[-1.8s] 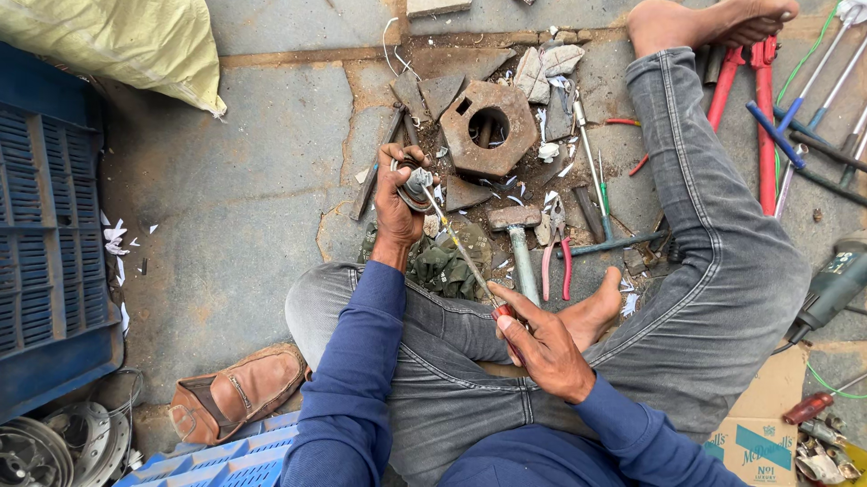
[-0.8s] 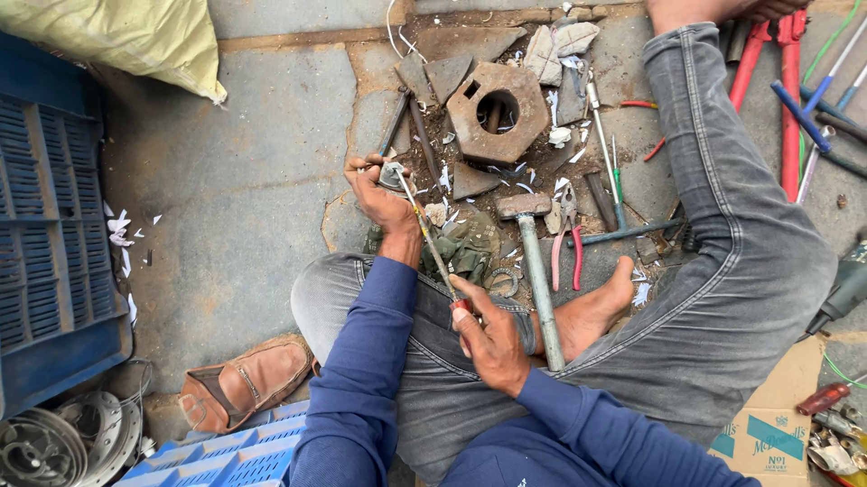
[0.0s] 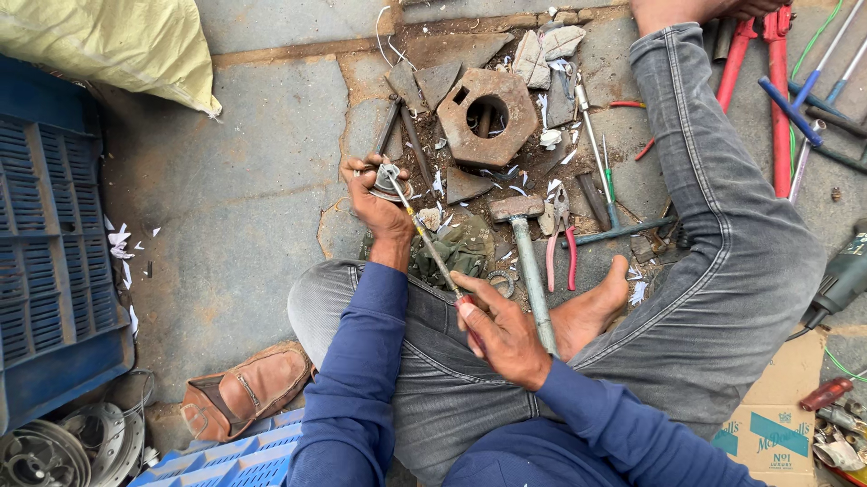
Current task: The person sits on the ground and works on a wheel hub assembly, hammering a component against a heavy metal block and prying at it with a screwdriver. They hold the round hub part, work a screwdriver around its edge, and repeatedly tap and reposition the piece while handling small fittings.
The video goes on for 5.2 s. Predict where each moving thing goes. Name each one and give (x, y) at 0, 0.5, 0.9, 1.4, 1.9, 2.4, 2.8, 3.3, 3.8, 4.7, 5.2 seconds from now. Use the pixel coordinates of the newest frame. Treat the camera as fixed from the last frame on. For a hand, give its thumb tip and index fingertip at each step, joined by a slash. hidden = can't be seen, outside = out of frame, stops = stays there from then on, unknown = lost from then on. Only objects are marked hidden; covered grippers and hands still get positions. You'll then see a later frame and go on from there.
round metal hub cap: (387, 183) (381, 182) (393, 181) (400, 182) (396, 181) (441, 201) (416, 179) (412, 171) (404, 188) (317, 157) (329, 149)
long red-handled screwdriver: (436, 257) (422, 259) (469, 252) (517, 249) (479, 265) (586, 247) (505, 244) (512, 245) (449, 232) (483, 267) (493, 275)
left hand: (369, 172)/(358, 162) (361, 175)/(351, 167) (383, 172)/(372, 155) (395, 184)/(402, 142) (396, 185)/(392, 156) (443, 219)/(457, 191) (415, 172)/(420, 137) (409, 166)/(406, 141) (396, 177)/(392, 167) (280, 157)/(297, 116) (294, 146)/(313, 107)
right hand: (463, 308)/(449, 276) (447, 312)/(436, 281) (503, 294)/(485, 263) (546, 268)/(516, 248) (505, 294)/(482, 263) (612, 251)/(575, 237) (547, 282)/(524, 251) (551, 273)/(521, 245) (467, 284)/(462, 246) (440, 238)/(454, 233) (400, 152)/(394, 145)

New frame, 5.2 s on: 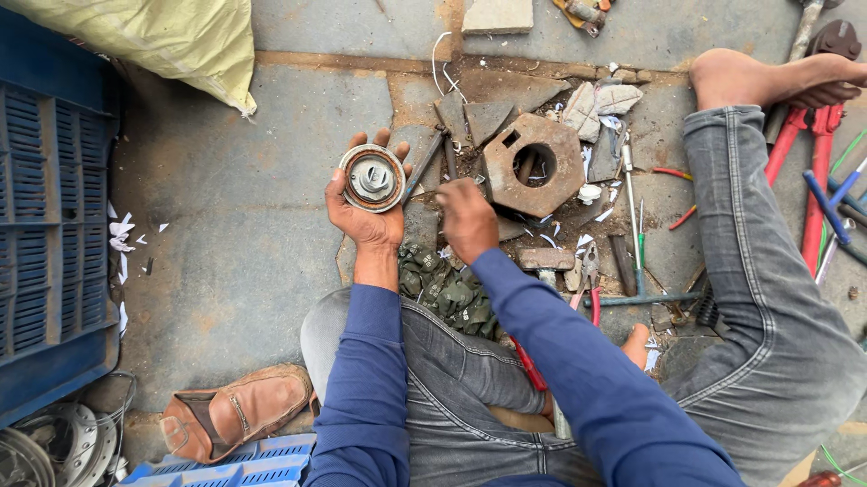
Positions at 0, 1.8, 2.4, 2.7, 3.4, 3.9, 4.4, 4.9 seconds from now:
round metal hub cap: (371, 179) (451, 229) (474, 207) (478, 209) (482, 212) stops
left hand: (336, 171)/(361, 132) (418, 182)/(467, 184) (423, 169)/(492, 176) (429, 171)/(498, 177) (433, 175)/(506, 176) (451, 193)/(509, 179) (471, 205)/(509, 180) (439, 164)/(509, 176)
right hand: (441, 189)/(436, 182) outside (574, 302)/(583, 275) (512, 261)/(520, 238) (476, 237)/(501, 212) (491, 229)/(504, 213) (497, 224)/(504, 215) (524, 220)/(513, 216)

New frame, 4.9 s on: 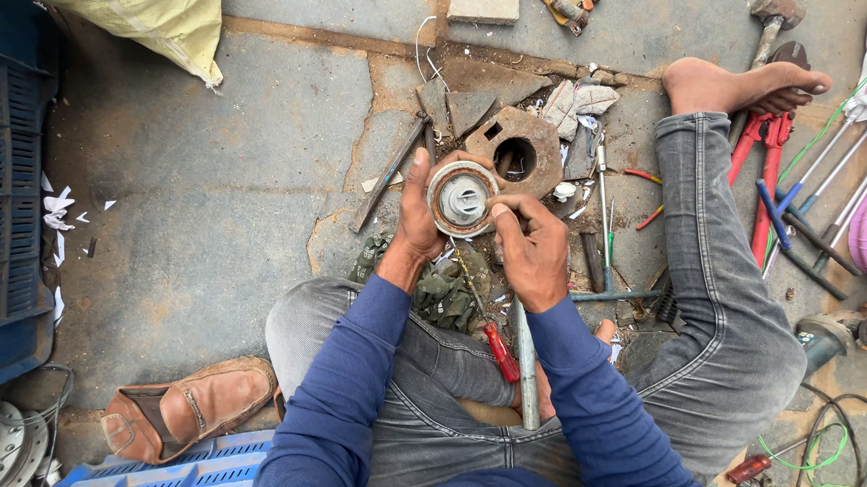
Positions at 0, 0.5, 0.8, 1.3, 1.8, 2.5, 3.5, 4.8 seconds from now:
round metal hub cap: (463, 199) (463, 203) (464, 206) (469, 210) (473, 210) (493, 196) (486, 187) (474, 181)
left hand: (415, 149)/(486, 165) (404, 147)/(489, 170) (408, 151)/(493, 172) (427, 161)/(497, 181) (455, 170)/(498, 180) (472, 196)/(513, 157) (442, 199)/(496, 174) (422, 186)/(504, 149)
right hand: (499, 210)/(488, 206) (493, 226)/(489, 214) (490, 230)/(488, 218) (467, 242)/(488, 196) (470, 234)/(481, 199) (495, 213)/(511, 181) (512, 224)/(519, 186) (549, 291)/(545, 271)

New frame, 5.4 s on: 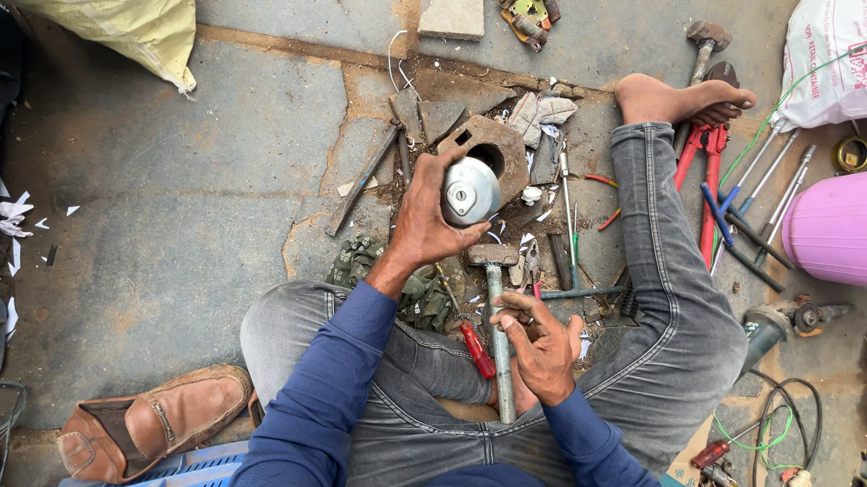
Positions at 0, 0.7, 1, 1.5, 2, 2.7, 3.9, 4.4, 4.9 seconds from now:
round metal hub cap: (469, 192) (463, 190) (458, 189) (428, 180) (427, 179) (435, 184) (463, 194) (453, 183) (476, 217)
left hand: (484, 227)/(464, 152) (484, 227)/(459, 152) (447, 204)/(469, 171) (376, 153)/(469, 167) (375, 152)/(458, 164) (384, 157)/(473, 178) (496, 231)/(455, 149) (453, 186)/(453, 160) (459, 199)/(461, 218)
right hand: (505, 321)/(504, 297) (496, 322)/(494, 298) (496, 321)/(493, 297) (491, 318)/(488, 295) (488, 317)/(485, 294) (482, 295)/(481, 274) (465, 218)/(470, 193) (464, 224)/(474, 196) (458, 242)/(498, 192)

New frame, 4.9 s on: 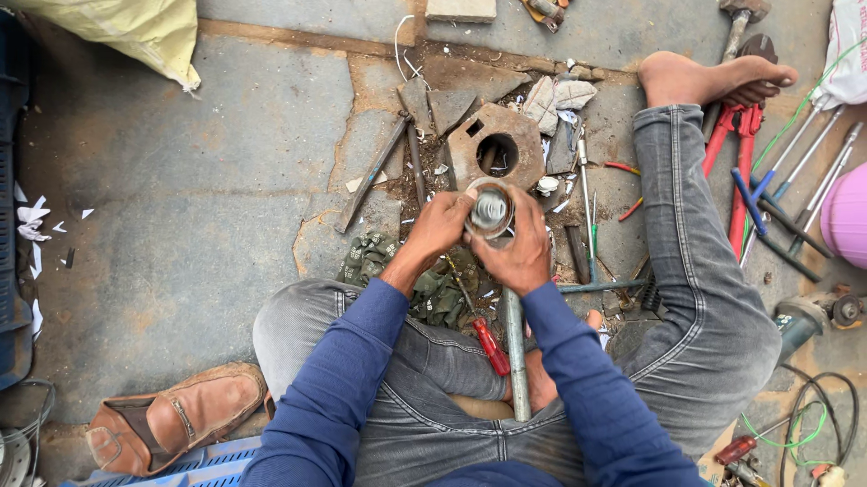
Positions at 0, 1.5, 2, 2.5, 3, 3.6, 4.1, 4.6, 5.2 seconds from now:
round metal hub cap: (489, 210) (513, 158) stops
hammer with steel pipe handle: (515, 327) (515, 327) (515, 319) (517, 316) (517, 317) (514, 315) (538, 311) (713, 174) (649, 182)
rusty steel punch rod: (416, 162) (416, 162) (416, 162) (426, 145) (491, 118) (505, 129) (520, 137) (532, 141) (530, 133)
left hand: (471, 192)/(474, 211) (413, 169)/(414, 159) (376, 177)/(371, 151) (426, 162)/(404, 148) (480, 122)/(482, 97) (505, 138)/(505, 120) (506, 146)/(521, 126) (508, 150)/(537, 131) (510, 153)/(535, 133)
right hand: (471, 237)/(511, 184) (506, 331)/(528, 315) (492, 340)/(496, 335) (489, 340)/(495, 337) (490, 345)/(494, 332) (489, 344)/(493, 331) (514, 322)/(512, 317) (683, 268)/(728, 193) (631, 249)/(658, 178)

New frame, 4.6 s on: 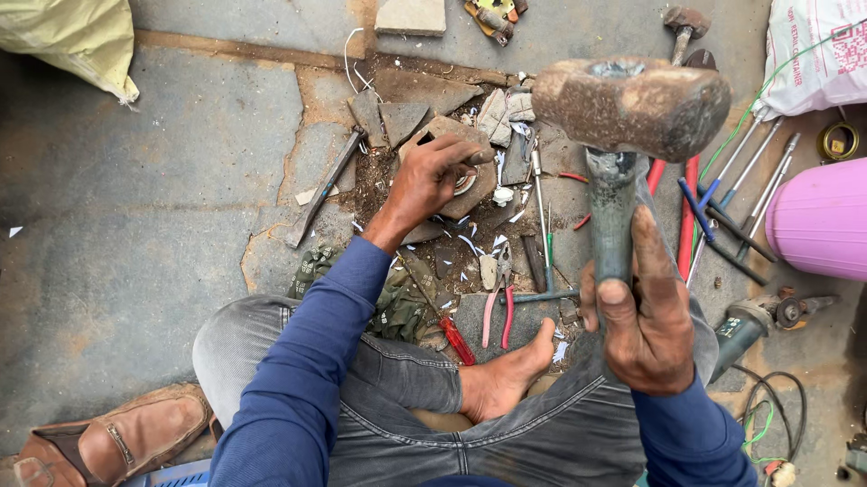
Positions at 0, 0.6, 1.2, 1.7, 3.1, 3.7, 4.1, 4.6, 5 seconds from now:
round metal hub cap: (459, 176) (459, 176) (459, 176) (459, 176) (459, 176) (459, 176) (459, 176) (459, 176) (404, 151)
hammer with steel pipe handle: (614, 203) (565, 207) (545, 213) (543, 217) (545, 213) (539, 217) (634, 183) (642, 239) (483, 341)
rusty steel punch rod: (477, 158) (475, 151) (468, 144) (470, 150) (471, 144) (467, 140) (478, 146) (445, 127) (348, 107)
left hand: (457, 166)/(483, 147) (458, 168)/(481, 150) (462, 168)/(475, 144) (460, 171)/(481, 152) (467, 160)/(475, 142) (466, 169)/(481, 147) (463, 167)/(476, 150) (445, 141)/(454, 120) (332, 89)/(349, 83)
right hand: (606, 288)/(643, 216) (563, 267)/(585, 199) (552, 247)/(559, 187) (553, 253)/(557, 195) (547, 249)/(557, 190) (551, 258)/(563, 200) (582, 242)/(595, 184) (643, 305)/(642, 259) (471, 338)/(475, 350)

